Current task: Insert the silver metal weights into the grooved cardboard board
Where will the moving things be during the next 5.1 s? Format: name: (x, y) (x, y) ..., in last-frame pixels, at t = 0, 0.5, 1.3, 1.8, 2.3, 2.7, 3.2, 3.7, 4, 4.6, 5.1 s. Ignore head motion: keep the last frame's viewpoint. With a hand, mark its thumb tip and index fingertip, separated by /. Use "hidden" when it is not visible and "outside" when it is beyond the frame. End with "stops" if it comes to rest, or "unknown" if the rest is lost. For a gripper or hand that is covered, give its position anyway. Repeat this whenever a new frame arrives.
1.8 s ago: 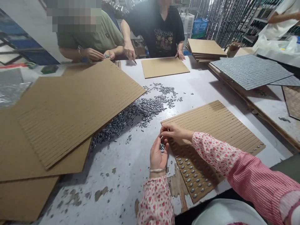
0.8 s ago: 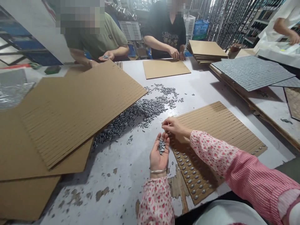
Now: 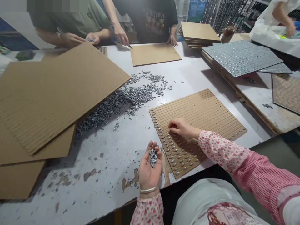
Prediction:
handful of silver metal weights: (153, 157) (148, 139) (151, 141) (153, 142) (150, 140) (152, 141) (151, 140) stops
left hand: (151, 151)/(151, 144) (144, 130)/(145, 128) (150, 131)/(152, 130) (154, 131)/(155, 131) (150, 132)/(152, 128) (153, 131)/(153, 131) (150, 133)/(151, 129) (149, 132)/(152, 126) (146, 132)/(150, 126) (151, 132)/(152, 126) (149, 132)/(150, 127)
right hand: (172, 129)/(170, 129) (169, 130)/(168, 130) (166, 132)/(169, 132) (158, 131)/(159, 131) (166, 129)/(169, 130) (160, 130)/(160, 128) (165, 125)/(167, 126) (162, 124)/(163, 124) (152, 132)/(150, 129) (158, 119)/(157, 119) (162, 123)/(164, 123)

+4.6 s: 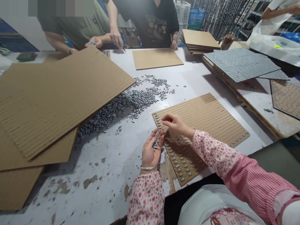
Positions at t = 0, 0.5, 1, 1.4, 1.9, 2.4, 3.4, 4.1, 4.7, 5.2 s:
right hand: (163, 123)/(162, 122) (166, 127)/(167, 127) (165, 128)/(165, 127) (160, 128)/(160, 129) (165, 125)/(165, 126) (160, 133)/(159, 132) (167, 120)/(166, 121) (163, 123)/(162, 123) (164, 123)/(165, 123) (157, 134)/(157, 134)

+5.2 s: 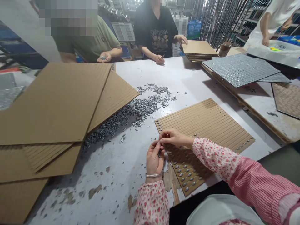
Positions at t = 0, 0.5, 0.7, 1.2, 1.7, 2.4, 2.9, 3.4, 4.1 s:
handful of silver metal weights: (159, 153) (153, 148) (154, 146) (158, 146) stops
left hand: (160, 143)/(157, 141) (150, 139)/(150, 136) (152, 139)/(152, 136) (157, 137)/(157, 136) (159, 136)/(158, 135) (155, 137)/(155, 134) stops
right hand: (160, 141)/(160, 141) (166, 126)/(166, 127) (164, 127)/(165, 128) (160, 131)/(162, 132) (159, 135)/(160, 134) (164, 125)/(164, 126) (160, 135)/(158, 134) (165, 122)/(164, 123) unknown

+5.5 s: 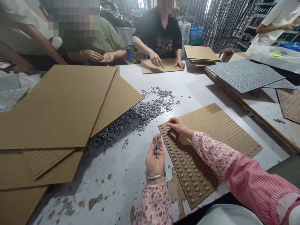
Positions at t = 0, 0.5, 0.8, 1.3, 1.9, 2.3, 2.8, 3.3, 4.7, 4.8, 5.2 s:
right hand: (166, 125)/(167, 126) (166, 125)/(167, 126) (167, 124)/(168, 125) (160, 143)/(161, 144) (169, 120)/(167, 122) (165, 123)/(164, 124) (164, 126)/(164, 125) (162, 127)/(163, 126) (163, 129)/(163, 128) (164, 128)/(164, 128) (165, 135)/(166, 133)

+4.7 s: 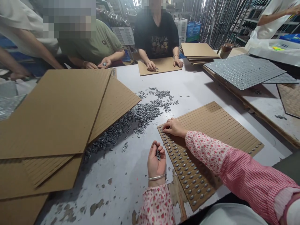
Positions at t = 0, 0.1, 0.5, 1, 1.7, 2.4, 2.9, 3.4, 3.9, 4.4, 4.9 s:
handful of silver metal weights: (158, 154) (158, 154) (158, 154) (158, 154) (158, 154) (158, 154) (158, 154) (161, 157) (168, 159) (158, 159) (159, 159)
left hand: (155, 145)/(156, 142) (155, 145)/(156, 142) (156, 145)/(155, 142) (155, 145)/(156, 142) (156, 145)/(156, 142) (156, 145)/(156, 142) (156, 145)/(156, 142) (161, 144)/(161, 144) (165, 146)/(166, 146) (157, 147)/(156, 144) (156, 149)/(157, 148)
right hand: (163, 130)/(163, 129) (163, 129)/(163, 129) (165, 136)/(165, 135) (166, 143)/(167, 141) (168, 146)/(169, 143) (168, 148)/(169, 145) (169, 151)/(171, 148) (172, 142)/(173, 140) (177, 144)/(177, 143) (184, 145)/(184, 146) (184, 147)/(187, 150)

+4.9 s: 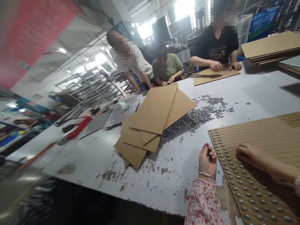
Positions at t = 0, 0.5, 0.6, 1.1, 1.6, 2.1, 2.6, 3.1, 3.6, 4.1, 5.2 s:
handful of silver metal weights: (209, 155) (209, 156) (209, 156) (208, 156) (208, 156) (207, 156) (207, 156) (209, 156) (207, 152) (208, 152) (220, 158)
left hand: (207, 146)/(207, 145) (207, 146)/(206, 145) (207, 146)/(206, 145) (205, 146)/(205, 145) (205, 146)/(204, 145) (205, 146)/(204, 145) (205, 146)/(204, 145) (206, 145)/(205, 144) (206, 143)/(205, 141) (206, 142)/(206, 141) (223, 147)/(222, 149)

